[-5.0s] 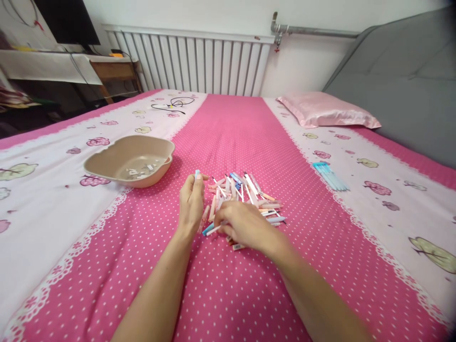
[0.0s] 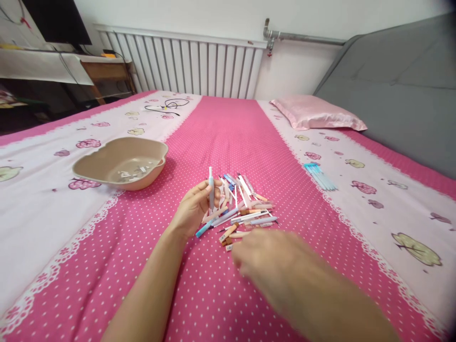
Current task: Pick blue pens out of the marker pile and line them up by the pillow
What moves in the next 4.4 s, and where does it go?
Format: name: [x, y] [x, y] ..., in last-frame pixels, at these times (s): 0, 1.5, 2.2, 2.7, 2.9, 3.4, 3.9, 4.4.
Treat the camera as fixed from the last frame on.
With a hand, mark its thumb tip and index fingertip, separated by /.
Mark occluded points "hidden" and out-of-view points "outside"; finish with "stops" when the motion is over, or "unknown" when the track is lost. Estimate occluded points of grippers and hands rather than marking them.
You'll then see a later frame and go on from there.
light blue pen barrel: [212, 192] [212, 191] [213, 189] [214, 194] [216, 197] [217, 200] [218, 202] [217, 204]
light blue pen cap sleeve: hidden hidden [239, 184] [251, 170] [249, 165] [237, 172] [231, 175] [230, 176]
left hand: [214, 187]/[221, 185] [214, 187]/[221, 186] [218, 189]/[224, 191] [219, 192]/[225, 195] [221, 194]/[228, 197] [222, 198]/[229, 201] [224, 197]/[227, 205] [224, 198]/[228, 207]

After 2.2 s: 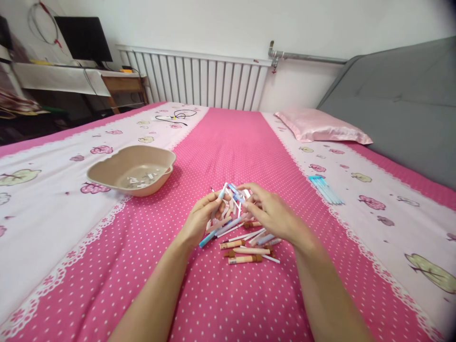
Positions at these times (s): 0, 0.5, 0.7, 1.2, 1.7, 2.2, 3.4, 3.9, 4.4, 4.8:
light blue pen barrel: [219, 199] [220, 203] [222, 206] [223, 209] [224, 212] [224, 214] [231, 220] stops
light blue pen cap sleeve: [246, 195] [258, 181] [256, 176] [245, 183] [238, 186] [237, 186] [237, 189] [234, 189] [234, 188] [231, 189]
left hand: [224, 198]/[230, 200] [226, 201]/[231, 205] [228, 204]/[234, 206] [228, 208]/[235, 211] [231, 207]/[233, 215] [230, 208]/[234, 217] [236, 215]/[242, 222] [233, 214]/[244, 218] [235, 214]/[244, 221] [232, 213]/[241, 222]
right hand: [245, 203]/[237, 196] [249, 183]/[250, 178] [250, 181]/[246, 174] [240, 186]/[236, 179] [233, 193]/[230, 187] [231, 197]/[227, 187] [229, 203]/[234, 196] [233, 202]/[228, 189] [230, 199]/[224, 188] [229, 205]/[220, 189]

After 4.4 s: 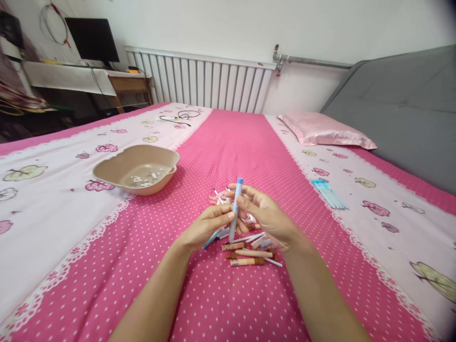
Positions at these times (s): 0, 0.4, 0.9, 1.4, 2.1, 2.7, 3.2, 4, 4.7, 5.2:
light blue pen barrel: [234, 219] [233, 221] [233, 218] [231, 215] [211, 204] [212, 208] [214, 209] [214, 209] [215, 208] [227, 217]
light blue pen cap sleeve: [239, 189] [235, 190] [238, 189] [234, 192] [205, 175] [210, 183] [212, 184] [213, 184] [215, 182] [235, 191]
small blue pen end cap: hidden hidden hidden hidden hidden hidden hidden [245, 205] [247, 188] [254, 182]
left hand: [239, 215]/[248, 223] [237, 214]/[245, 224] [239, 216]/[247, 213] [241, 218]/[235, 217] [220, 194]/[209, 201] [217, 193]/[218, 201] [220, 196]/[220, 203] [218, 196]/[220, 203] [222, 196]/[222, 203] [237, 207]/[235, 218]
right hand: [235, 200]/[229, 189] [234, 206]/[224, 190] [232, 206]/[225, 193] [226, 208]/[220, 196] [238, 193]/[236, 186] [244, 207]/[237, 201] [243, 206]/[235, 205] [246, 207]/[237, 202] [246, 189]/[246, 184] [253, 180]/[256, 179]

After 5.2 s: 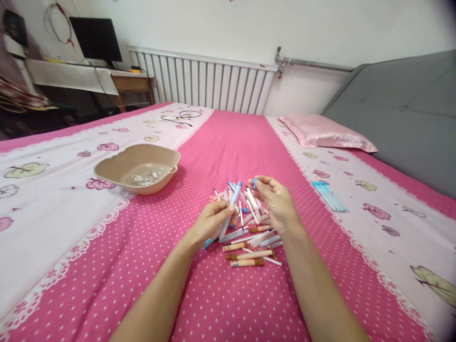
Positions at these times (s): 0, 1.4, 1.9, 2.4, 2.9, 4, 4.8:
light blue pen barrel: [228, 218] [233, 220] [233, 220] [233, 222] [233, 222] [222, 206] [209, 197]
light blue pen cap sleeve: [237, 192] [241, 195] [241, 195] [242, 197] [240, 196] [219, 182] [199, 175]
small blue pen end cap: [255, 182] [246, 184] [246, 183] [246, 186] [244, 183] [218, 168] [194, 163]
left hand: [238, 208]/[236, 218] [241, 214]/[239, 224] [244, 215]/[238, 222] [245, 218]/[239, 226] [244, 215]/[239, 224] [229, 198]/[229, 203] [214, 189]/[211, 197]
right hand: [255, 181]/[257, 180] [251, 183]/[246, 179] [250, 184]/[246, 178] [248, 184]/[247, 181] [248, 183]/[247, 173] [235, 196]/[237, 195] [214, 216]/[218, 213]

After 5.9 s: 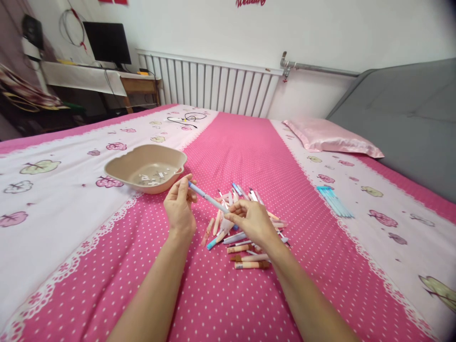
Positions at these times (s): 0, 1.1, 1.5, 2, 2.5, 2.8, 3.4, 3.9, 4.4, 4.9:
light blue pen barrel: [215, 203] [217, 199] [218, 197] [253, 173] [304, 177] [348, 190] [354, 202] [349, 201] [348, 200] [346, 198]
light blue pen cap sleeve: [198, 190] [200, 189] [200, 187] [242, 154] [302, 161] [346, 173] [348, 189] [342, 190] stops
small blue pen end cap: [189, 183] [190, 182] [190, 180] [237, 145] [301, 152] [344, 164] [344, 182] [337, 185] stops
left hand: [187, 179]/[191, 176] [189, 180]/[193, 177] [190, 179]/[194, 177] [200, 177]/[202, 177] [200, 178]/[200, 183] [200, 178]/[200, 183] [205, 180]/[205, 185] stops
right hand: [226, 215]/[227, 214] [230, 211]/[232, 210] [232, 209]/[234, 208] [260, 186]/[261, 187] [305, 191]/[305, 192] [351, 205]/[353, 207] [360, 214]/[364, 218] [357, 211]/[360, 214] [357, 209]/[359, 211] [357, 208]/[357, 210]

